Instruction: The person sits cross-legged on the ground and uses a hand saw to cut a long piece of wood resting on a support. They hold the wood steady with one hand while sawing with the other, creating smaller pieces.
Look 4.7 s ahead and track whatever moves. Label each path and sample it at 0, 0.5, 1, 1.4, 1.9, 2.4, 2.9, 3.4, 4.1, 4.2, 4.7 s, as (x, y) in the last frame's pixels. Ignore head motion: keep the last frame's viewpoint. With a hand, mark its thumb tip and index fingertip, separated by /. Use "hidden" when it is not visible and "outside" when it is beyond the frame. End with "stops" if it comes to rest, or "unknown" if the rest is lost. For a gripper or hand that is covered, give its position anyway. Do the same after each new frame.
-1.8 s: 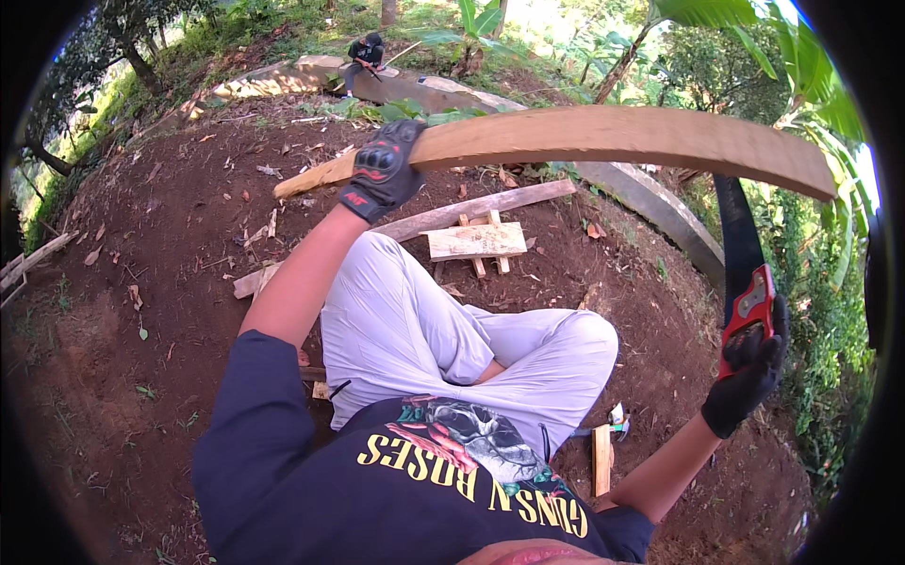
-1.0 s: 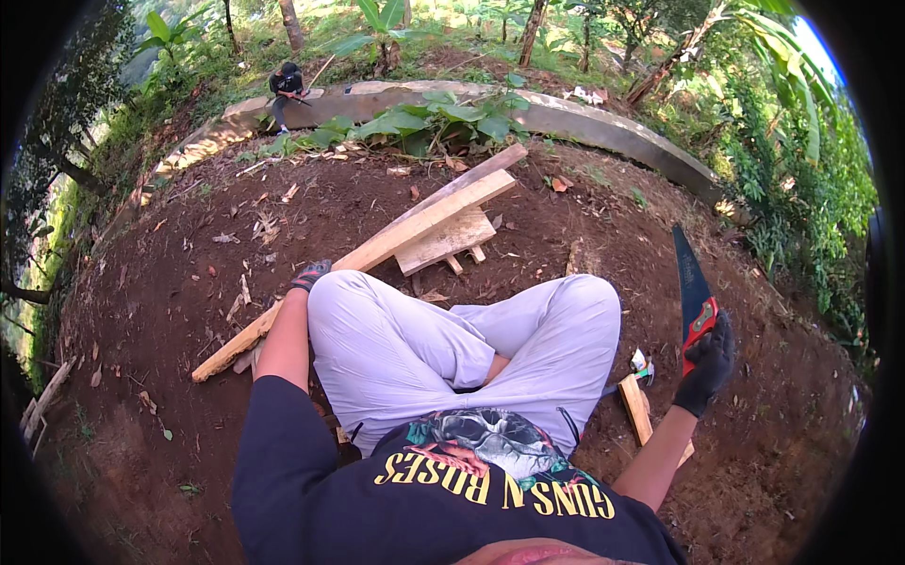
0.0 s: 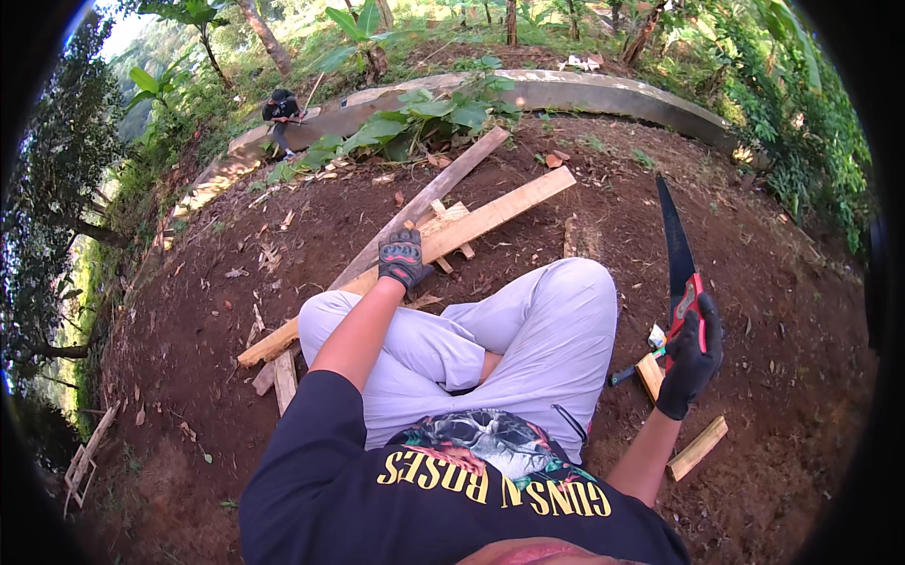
hand saw with red handle: (683, 268) (627, 200) (587, 152) (566, 140) (470, 162) (469, 168) (465, 176) (514, 213) (468, 179) (476, 186) (472, 191)
left hand: (430, 271)/(415, 232) (453, 258)/(437, 233) (459, 258)/(434, 219) (457, 243)/(431, 215) (448, 230)/(422, 210) (446, 248)/(427, 210) (443, 241)/(427, 207) (456, 233)/(434, 203) (462, 223)/(440, 200) stops
right hand: (690, 317)/(701, 300) (642, 256)/(648, 233) (580, 166)/(582, 159) (569, 162)/(572, 152) (493, 188)/(496, 167) (494, 190)/(496, 170) (489, 196)/(491, 178) (550, 239)/(554, 218) (498, 193)/(498, 177) (511, 203)/(511, 186) (503, 215)/(505, 196)

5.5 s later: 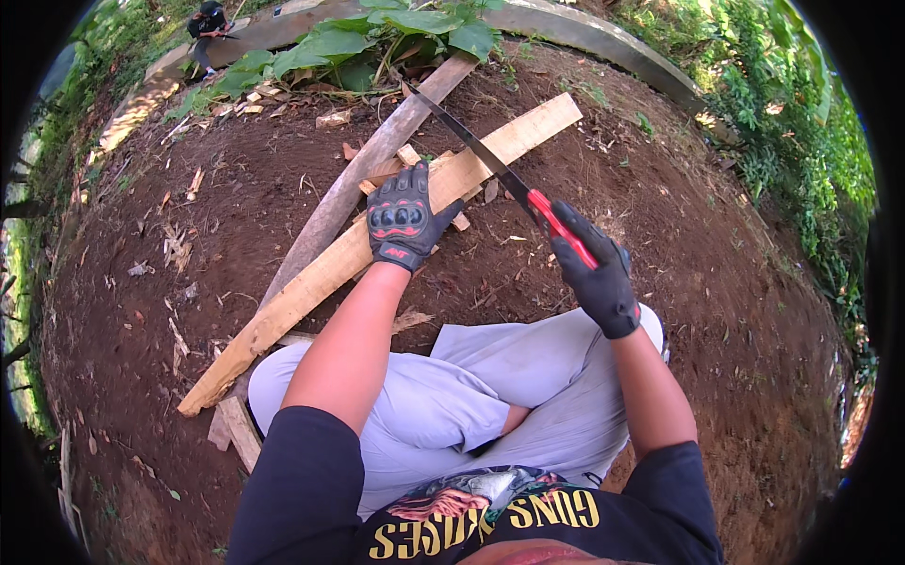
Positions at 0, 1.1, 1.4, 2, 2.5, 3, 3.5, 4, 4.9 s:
hand saw with red handle: (513, 184) (533, 180) (526, 175) (550, 209) (493, 156) (566, 239) (508, 177) (550, 246) (537, 240)
left hand: (458, 205)/(422, 166) (455, 197)/(427, 180) (436, 190)/(427, 170) (434, 193)/(423, 168) (437, 188)/(430, 169) (434, 193)/(426, 163) (434, 190)/(427, 167) (423, 202)/(414, 166) (423, 201)/(417, 167)
right hand: (557, 245)/(558, 206) (578, 239)/(585, 206) (570, 242)/(576, 201) (608, 278)/(613, 235) (541, 200)/(541, 167) (619, 305)/(622, 264) (557, 229)/(560, 194) (599, 314)/(603, 278) (579, 308)/(585, 271)

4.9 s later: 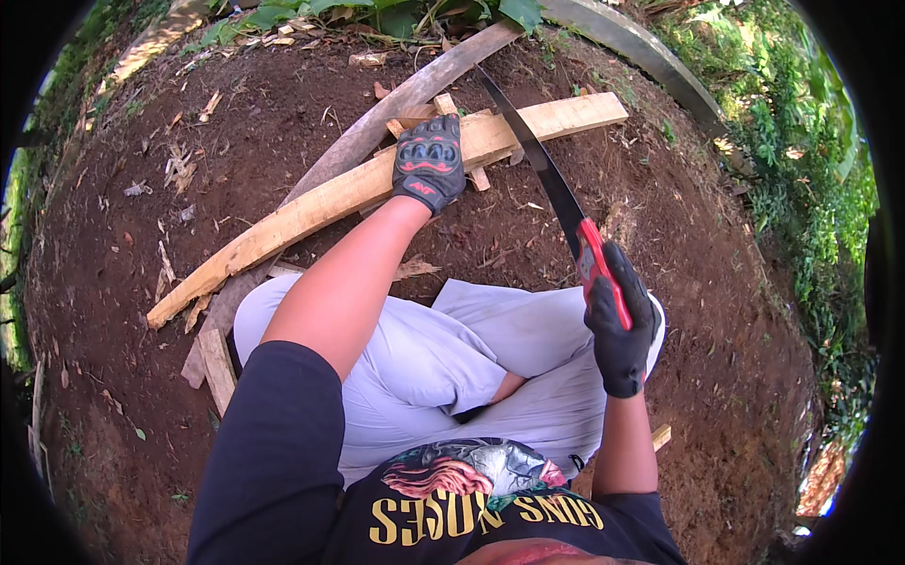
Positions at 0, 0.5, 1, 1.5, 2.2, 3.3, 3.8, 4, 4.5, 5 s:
hand saw with red handle: (566, 206) (562, 197) (524, 123) (552, 172) (570, 199) (521, 114) (561, 178) (525, 114) (595, 223) (549, 158)
right hand: (597, 280)/(607, 245) (593, 266)/(603, 234) (560, 179)/(568, 150) (592, 245)/(601, 213) (605, 270)/(615, 237) (552, 157)/(558, 129) (609, 249)/(616, 213) (558, 144)/(562, 117) (642, 304)/(649, 267) (594, 216)/(602, 181)

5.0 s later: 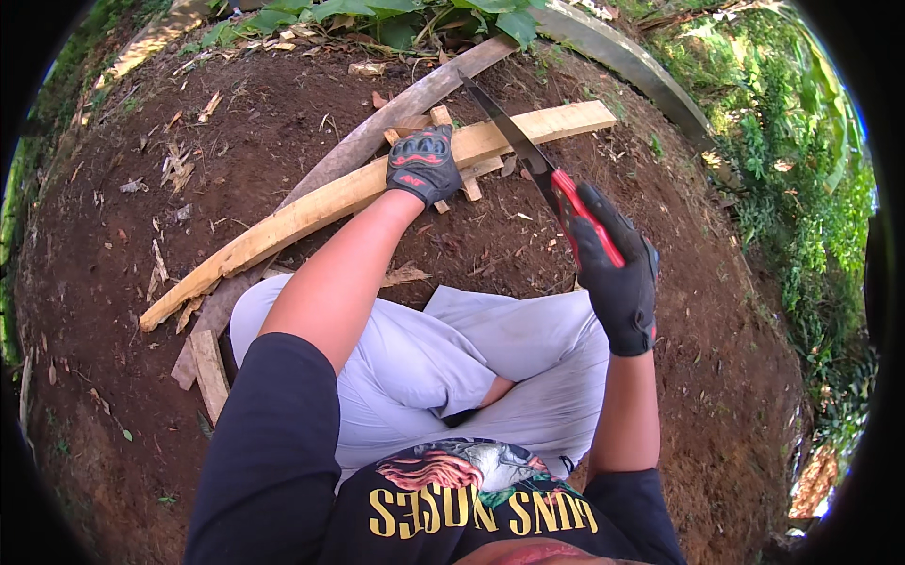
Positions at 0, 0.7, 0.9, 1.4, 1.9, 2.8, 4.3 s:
hand saw with red handle: (542, 169) (536, 159) (575, 229) (523, 139) (539, 169) (521, 128) (583, 244)
left hand: (449, 161)/(447, 129) (450, 161)/(451, 134) (445, 158)/(448, 133) (452, 159)/(448, 139) (448, 154)/(446, 139) (450, 161)/(449, 138) (464, 181)/(452, 123)
right hand: (584, 225)/(591, 192) (564, 224)/(573, 194) (610, 300)/(622, 265) (558, 199)/(563, 168) (571, 234)/(580, 202) (558, 168)/(560, 142) (628, 329)/(639, 290)

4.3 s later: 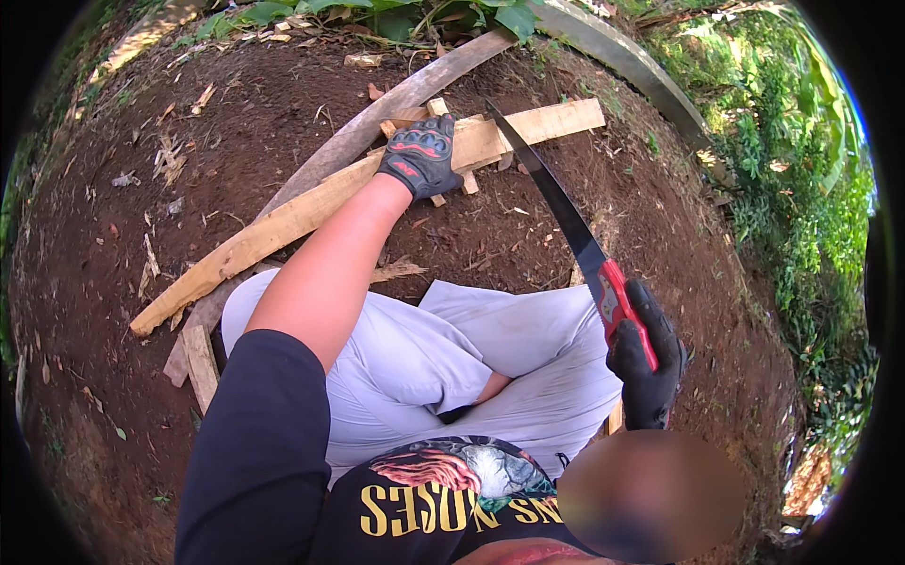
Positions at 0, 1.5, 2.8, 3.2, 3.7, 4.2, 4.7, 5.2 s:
long light wooden plank: (362, 181) (369, 180) (368, 178) (365, 180) (383, 170) (385, 179) (373, 180) (372, 179)
hand saw with red handle: (580, 237) (506, 113) (556, 207) (514, 118) (583, 118) (577, 119) (546, 115) (529, 141)
left hand: (458, 174)/(446, 115) (472, 172)/(452, 121) (465, 170)/(444, 118) (471, 172)/(450, 121) (451, 168)/(439, 135) (460, 178)/(447, 141) (460, 156)/(447, 136) (467, 152)/(453, 136)
right hand: (625, 323)/(635, 283) (534, 158)/(538, 133) (591, 272)/(597, 239) (545, 167)/(554, 139) (599, 169)/(608, 148) (586, 170)/(597, 145) (561, 179)/(574, 144) (559, 207)/(565, 171)

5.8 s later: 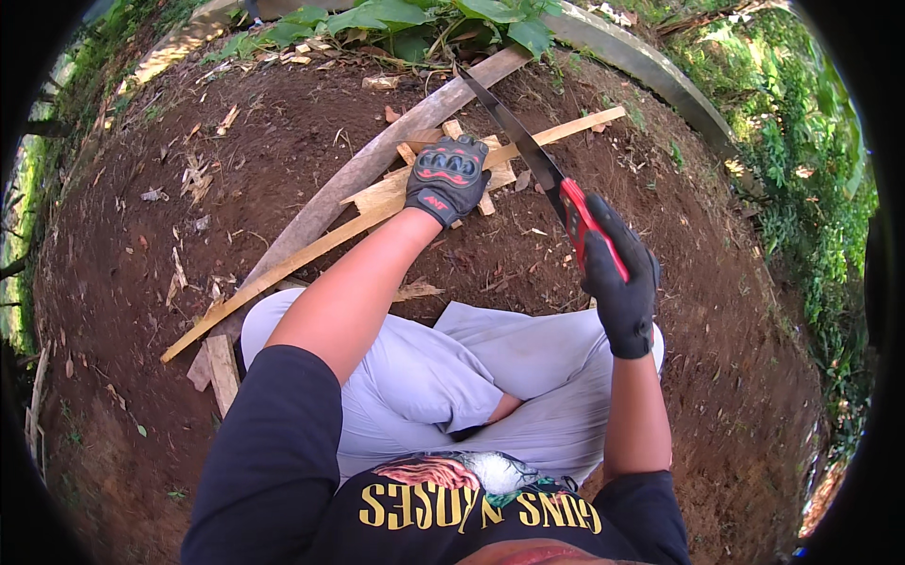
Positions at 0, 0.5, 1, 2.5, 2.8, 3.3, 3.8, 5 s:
hand saw with red handle: (547, 174) (575, 220) (529, 150) (595, 220) (577, 211) (572, 205) (564, 197) (571, 217)
right hand: (591, 236)/(595, 200) (615, 290)/(623, 251) (570, 202)/(572, 171) (656, 295)/(655, 260) (636, 283)/(640, 243) (630, 270)/(631, 234) (620, 265)/(621, 230) (614, 293)/(618, 255)

